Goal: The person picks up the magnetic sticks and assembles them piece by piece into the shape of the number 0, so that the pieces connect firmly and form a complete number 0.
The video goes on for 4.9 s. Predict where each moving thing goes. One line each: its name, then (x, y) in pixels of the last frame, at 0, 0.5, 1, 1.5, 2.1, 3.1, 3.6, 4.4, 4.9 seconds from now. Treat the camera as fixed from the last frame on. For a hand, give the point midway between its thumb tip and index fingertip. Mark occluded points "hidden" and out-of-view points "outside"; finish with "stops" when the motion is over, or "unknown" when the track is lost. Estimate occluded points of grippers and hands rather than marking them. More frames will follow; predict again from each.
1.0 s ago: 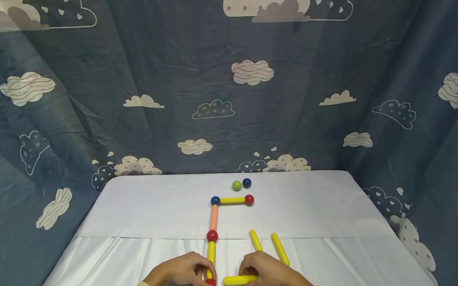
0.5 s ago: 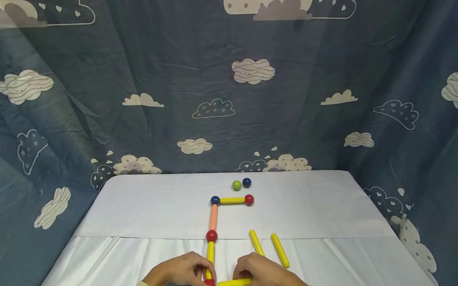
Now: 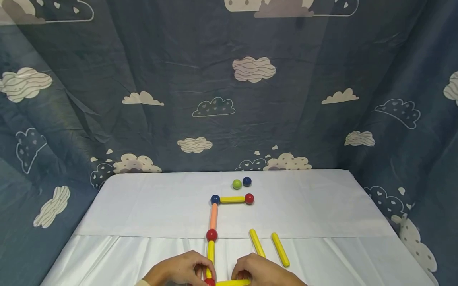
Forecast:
blue magnetic ball: (247, 182) (247, 182) (247, 182) (247, 182) (247, 181) (258, 203) (262, 235) (266, 275) (262, 281)
right hand: (238, 285) (244, 262) (253, 204) (255, 182) (253, 181) (262, 202) (264, 232) (270, 276) (266, 282)

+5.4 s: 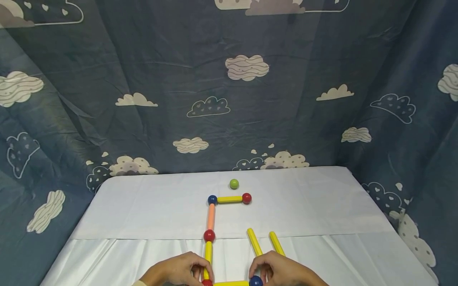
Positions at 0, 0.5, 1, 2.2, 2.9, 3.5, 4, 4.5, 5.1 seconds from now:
yellow magnetic stick: (255, 243) (255, 243) (256, 245) (253, 246) (250, 252) (253, 255) stops
right hand: (261, 282) (261, 260) (255, 235) (254, 236) (251, 241) (253, 245) (254, 245) (253, 246) (255, 227)

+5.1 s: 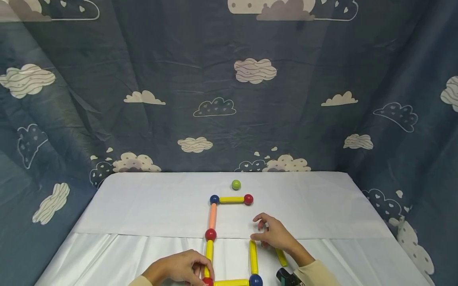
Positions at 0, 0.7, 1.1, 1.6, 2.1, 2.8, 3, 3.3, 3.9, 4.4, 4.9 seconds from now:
green magnetic ball: (236, 184) (236, 184) (235, 185) (237, 184) (241, 191) (249, 214) (250, 219) (251, 225) (253, 230) (254, 232) (254, 233)
right hand: (257, 228) (250, 184) (240, 182) (240, 184) (244, 191) (252, 211) (252, 216) (253, 223) (253, 228) stops

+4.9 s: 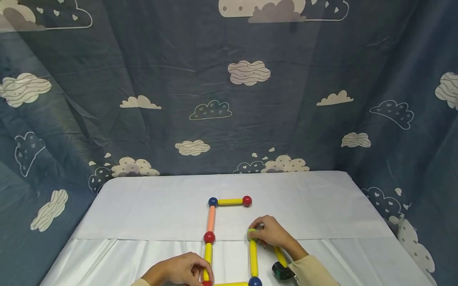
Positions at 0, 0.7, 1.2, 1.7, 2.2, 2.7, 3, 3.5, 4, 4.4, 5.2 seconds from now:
yellow magnetic stick: (280, 254) (280, 254) (280, 254) (280, 254) (279, 251) (269, 228) (256, 217) (250, 215) stops
right hand: (253, 231) (253, 230) (266, 227) (277, 235) (279, 241) (270, 217) (258, 208) (253, 207) stops

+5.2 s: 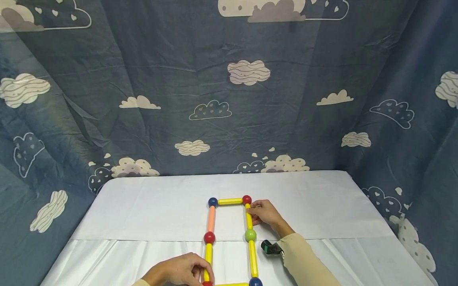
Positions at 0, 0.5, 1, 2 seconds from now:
left hand: (216, 283) (216, 282) (215, 276) (218, 236)

